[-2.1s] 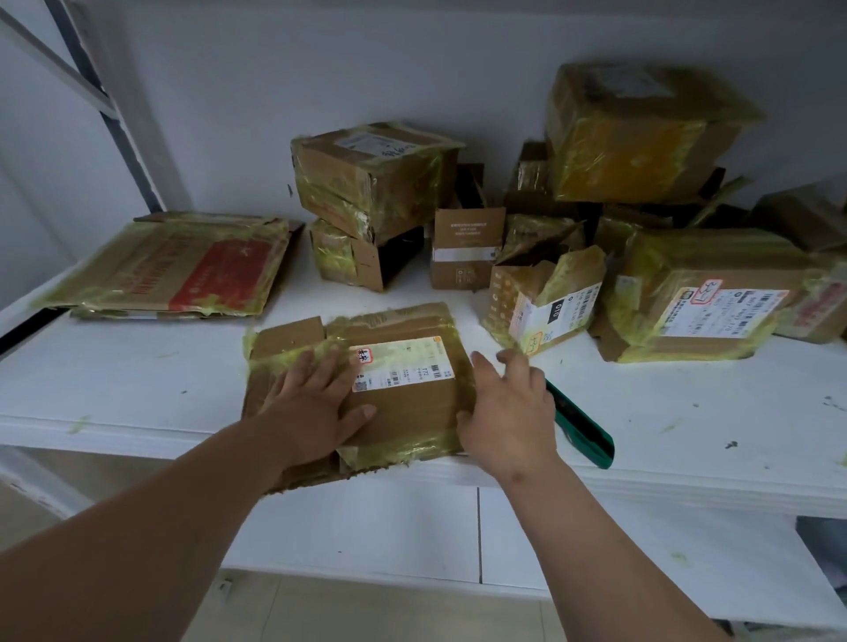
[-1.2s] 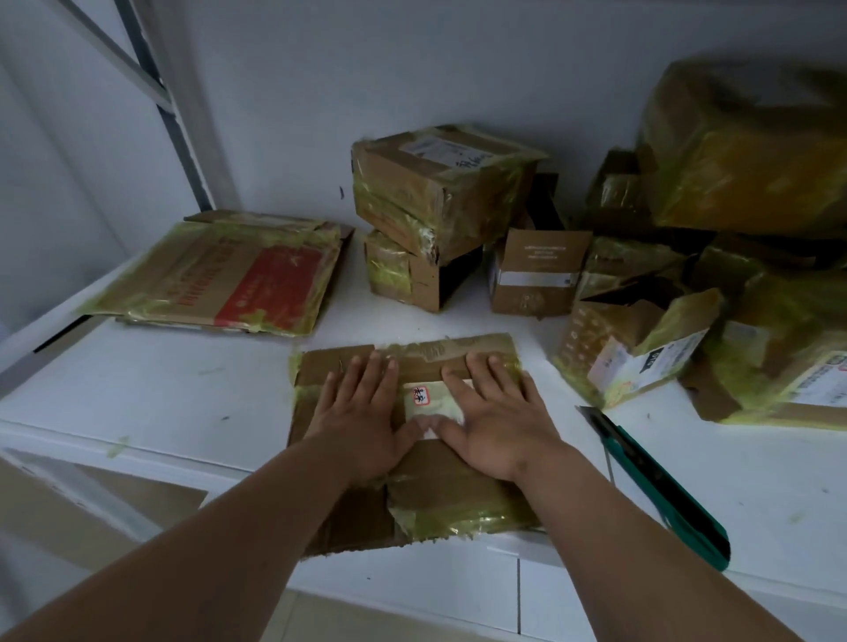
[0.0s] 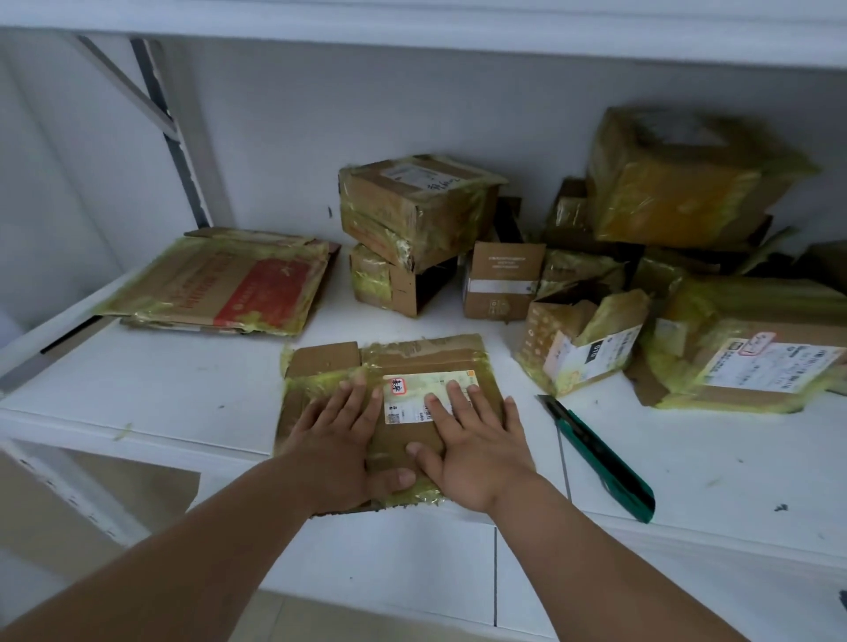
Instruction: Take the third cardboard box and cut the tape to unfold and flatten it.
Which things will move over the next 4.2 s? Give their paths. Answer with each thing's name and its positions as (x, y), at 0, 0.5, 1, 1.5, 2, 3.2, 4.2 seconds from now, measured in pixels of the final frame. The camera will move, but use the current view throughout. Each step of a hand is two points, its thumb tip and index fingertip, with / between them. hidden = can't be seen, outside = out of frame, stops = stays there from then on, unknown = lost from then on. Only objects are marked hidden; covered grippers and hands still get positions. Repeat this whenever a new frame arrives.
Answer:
flattened brown cardboard box with white shipping label: (390, 421) (390, 421) (389, 423) (415, 449) (394, 396) (251, 234) (258, 301)
left hand: (415, 474)/(377, 383) (412, 482)/(371, 394) (370, 457)/(357, 407) (375, 501)/(301, 450) (312, 455)/(243, 381) (121, 240)/(106, 194) (197, 356)/(206, 297)
right hand: (412, 441)/(431, 390) (437, 438)/(457, 392) (462, 440)/(460, 411) (507, 438)/(520, 441) (483, 426)/(484, 410) (249, 277)/(283, 239) (232, 349)/(245, 306)

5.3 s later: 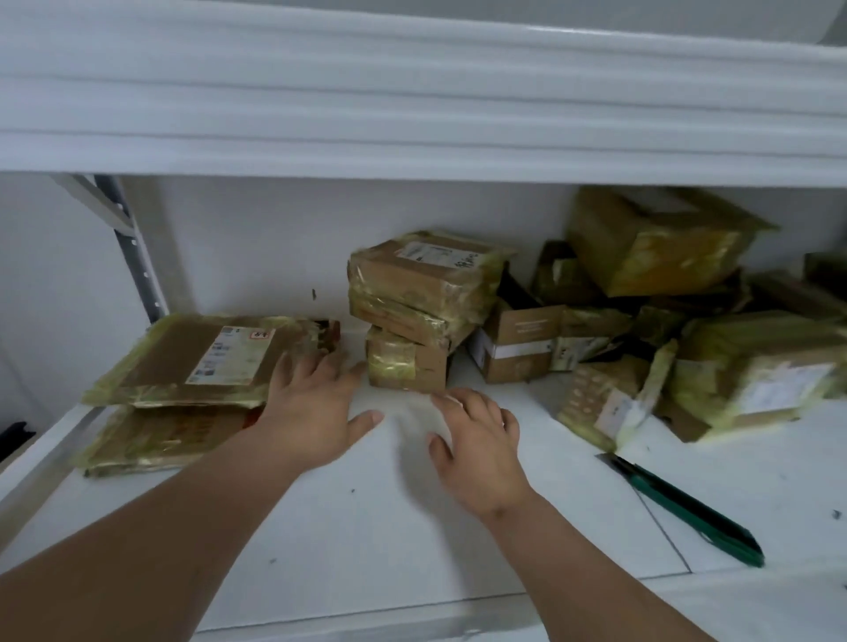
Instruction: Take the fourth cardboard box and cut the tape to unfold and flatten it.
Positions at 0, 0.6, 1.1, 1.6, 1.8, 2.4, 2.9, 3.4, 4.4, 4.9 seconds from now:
small taped cardboard box with 010 label: (614, 400) (614, 400) (612, 392) (588, 391) (562, 395) (530, 450) (522, 447) (517, 447) (528, 443) (531, 445)
green utility knife: (686, 510) (686, 510) (686, 510) (686, 510) (686, 510) (686, 510) (646, 490) (637, 467) (620, 471) (628, 498)
left hand: (384, 403)/(368, 352) (601, 425)/(551, 370) (648, 410)/(601, 327) (606, 390)/(582, 334) (580, 376)/(538, 345) (597, 465)/(567, 412) (594, 450)/(560, 417) (585, 433)/(567, 402) (618, 420)/(587, 405) (615, 421)/(595, 409)
right hand: (430, 429)/(431, 389) (668, 450)/(658, 415) (657, 450)/(646, 391) (646, 433)/(650, 391) (633, 425)/(631, 381) (653, 470)/(630, 437) (698, 515)/(674, 486) (666, 468)/(652, 468) (649, 472)/(634, 467) (660, 498)/(651, 499)

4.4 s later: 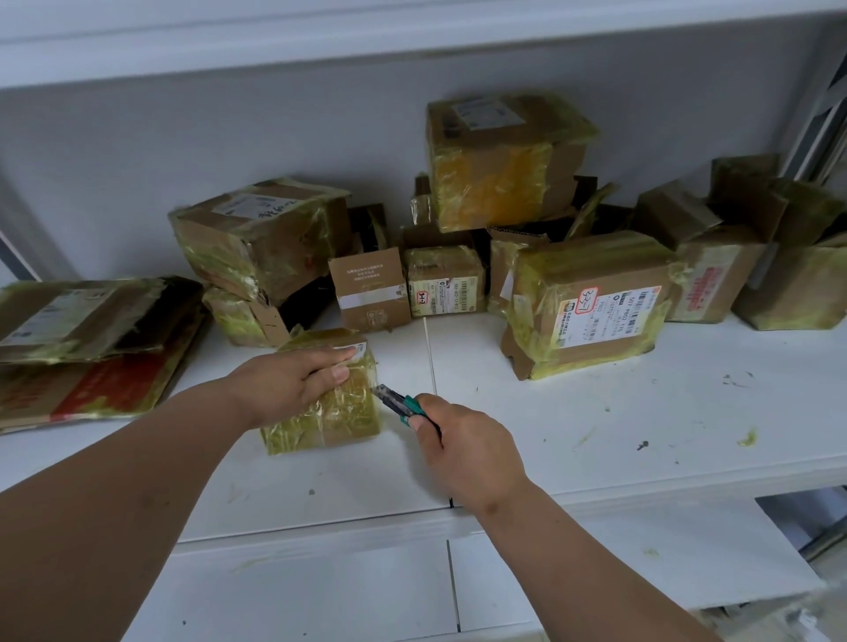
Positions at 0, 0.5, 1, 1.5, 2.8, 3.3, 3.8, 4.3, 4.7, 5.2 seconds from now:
small taped cardboard box with 010 label: (320, 392) (324, 394) (335, 388) (349, 378) (343, 368) (344, 372) (346, 371) (344, 366) stops
green utility knife: (414, 413) (429, 443) (439, 406) (446, 440) (349, 417) (328, 434) (295, 458) (351, 451) (353, 482) (344, 496)
left hand: (351, 364)/(366, 350) (356, 365)/(367, 354) (365, 350)/(343, 339) (360, 361)/(348, 335) (356, 339)/(350, 331) (358, 345)/(353, 332) (354, 342)/(349, 333) (333, 374)/(350, 348) (344, 375)/(359, 352) (358, 355)/(350, 358)
right hand: (416, 414)/(415, 409) (427, 438)/(433, 439) (449, 411)/(446, 416) (435, 410)/(428, 390) (376, 394)/(370, 395) (371, 403)/(361, 406) (338, 431)/(321, 426) (375, 418)/(362, 405) (378, 448)/(354, 434) (357, 454)/(338, 440)

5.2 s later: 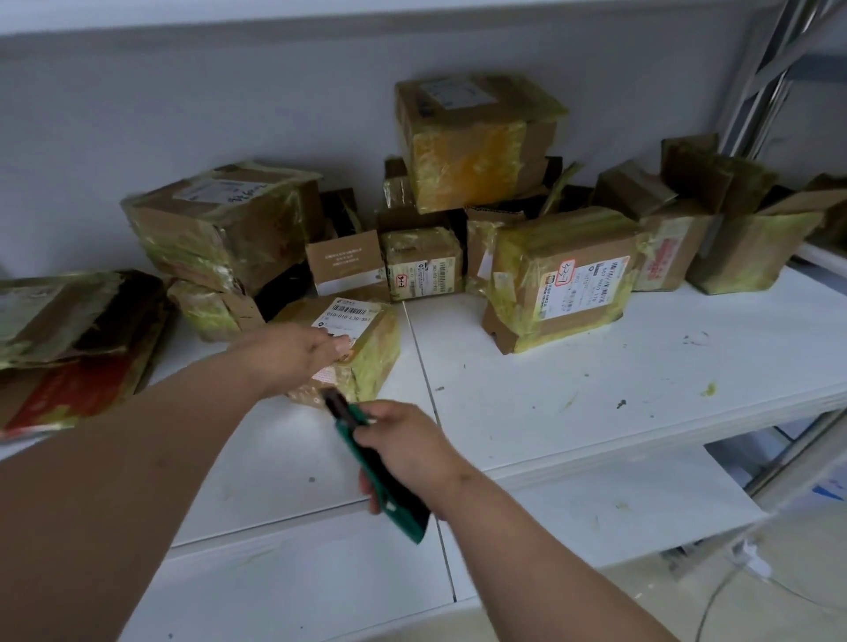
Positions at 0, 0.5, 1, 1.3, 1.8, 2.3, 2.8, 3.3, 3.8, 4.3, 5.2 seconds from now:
small taped cardboard box with 010 label: (339, 348) (344, 353) (349, 352) (350, 351) (352, 352) (352, 359) (350, 358) (347, 358) (348, 358) (346, 361) (309, 359)
green utility knife: (377, 466) (429, 431) (422, 381) (417, 369) (411, 372) (420, 408) (445, 438) (420, 412) (426, 439) (424, 429) hidden
left hand: (348, 339)/(337, 344) (353, 353)/(349, 328) (369, 331)/(377, 310) (370, 324)/(377, 308) (371, 329)/(378, 314) (371, 351)/(380, 326) (366, 342)/(370, 321) (370, 352)/(377, 326) (366, 351)/(375, 327) (370, 359)/(378, 331) (286, 373)/(314, 347)
right hand: (360, 436)/(339, 425) (420, 411)/(412, 378) (424, 388)/(419, 350) (428, 383)/(419, 350) (422, 408)/(415, 384) (435, 413)/(421, 395) (456, 448)/(449, 449) (430, 418)/(422, 411) (445, 452)/(439, 453) (435, 439)/(435, 445) (449, 372)/(443, 352)

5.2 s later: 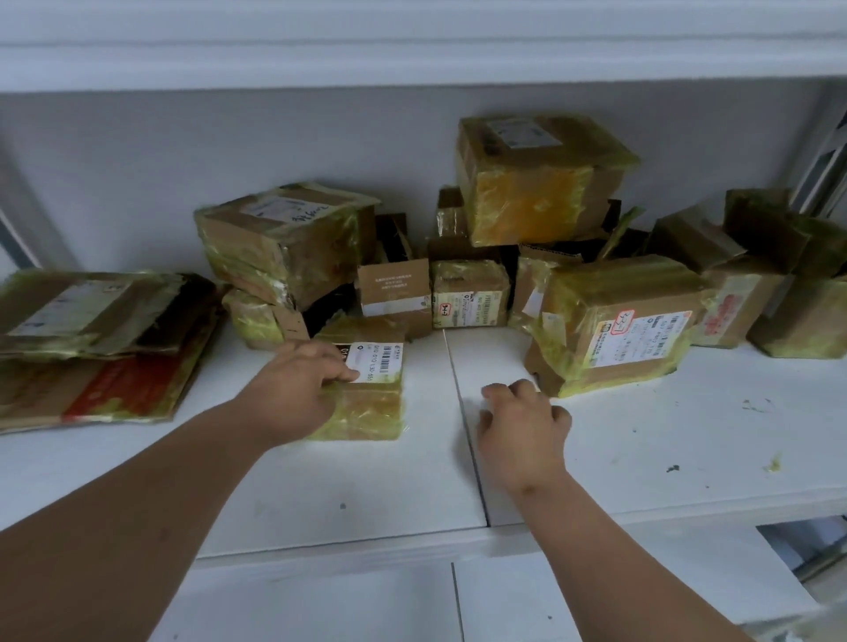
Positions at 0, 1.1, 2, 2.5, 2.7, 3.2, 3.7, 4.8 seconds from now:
small taped cardboard box with 010 label: (351, 381) (347, 384) (361, 396) (359, 377) (359, 374) (385, 381) (391, 400) (388, 413)
left hand: (327, 394)/(357, 370) (339, 378)/(337, 377) (347, 359)/(319, 381) (343, 378)/(294, 328) (324, 381)/(303, 331) (317, 376)/(349, 332) (347, 444)/(368, 408) (378, 424)/(375, 383)
right hand: (490, 412)/(484, 388) (432, 403)/(422, 390) (412, 414)/(417, 386) (400, 389)/(389, 389) (401, 394)/(389, 394) (442, 394)/(426, 389) (441, 440)/(431, 418) (417, 420)/(423, 412)

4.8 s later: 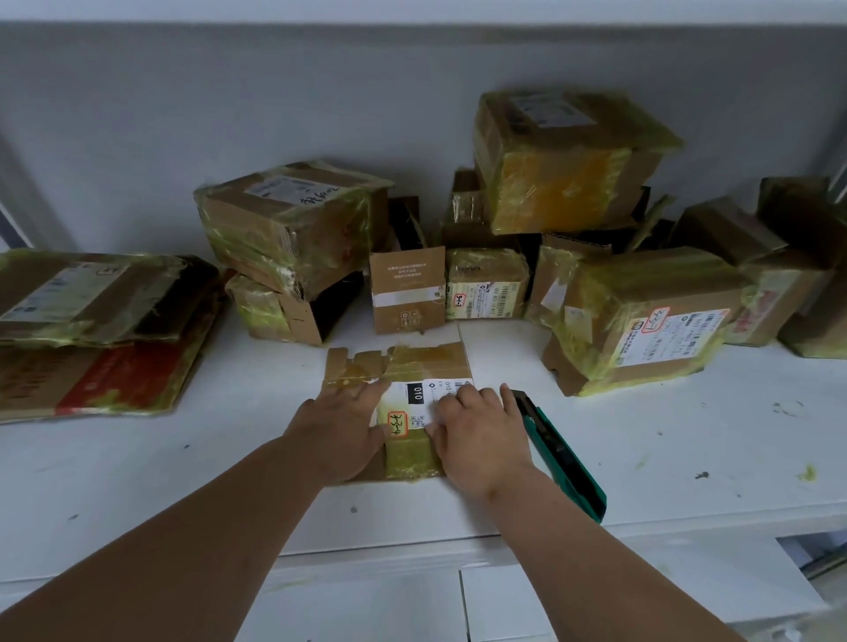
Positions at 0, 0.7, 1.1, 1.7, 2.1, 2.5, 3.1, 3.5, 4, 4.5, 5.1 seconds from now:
small taped cardboard box with 010 label: (401, 410) (397, 411) (398, 412) (396, 413) (395, 411) (401, 424) (411, 442) (311, 416) (158, 369) (17, 265) (70, 326)
left hand: (391, 422)/(387, 377) (401, 403)/(391, 371) (401, 404)/(390, 366) (394, 420)/(386, 379) (393, 425)/(374, 382) (391, 441)/(374, 391) (374, 453)/(368, 402) (270, 453)/(164, 408) (106, 430)/outside outside (49, 332)/(52, 306)
right hand: (432, 419)/(437, 410) (404, 402)/(418, 371) (407, 407)/(414, 369) (407, 428)/(411, 386) (407, 425)/(413, 389) (448, 423)/(438, 396) (467, 440)/(467, 424) (383, 433)/(388, 413) (236, 400)/(242, 373) (124, 291)/(170, 267) (94, 347)/(122, 339)

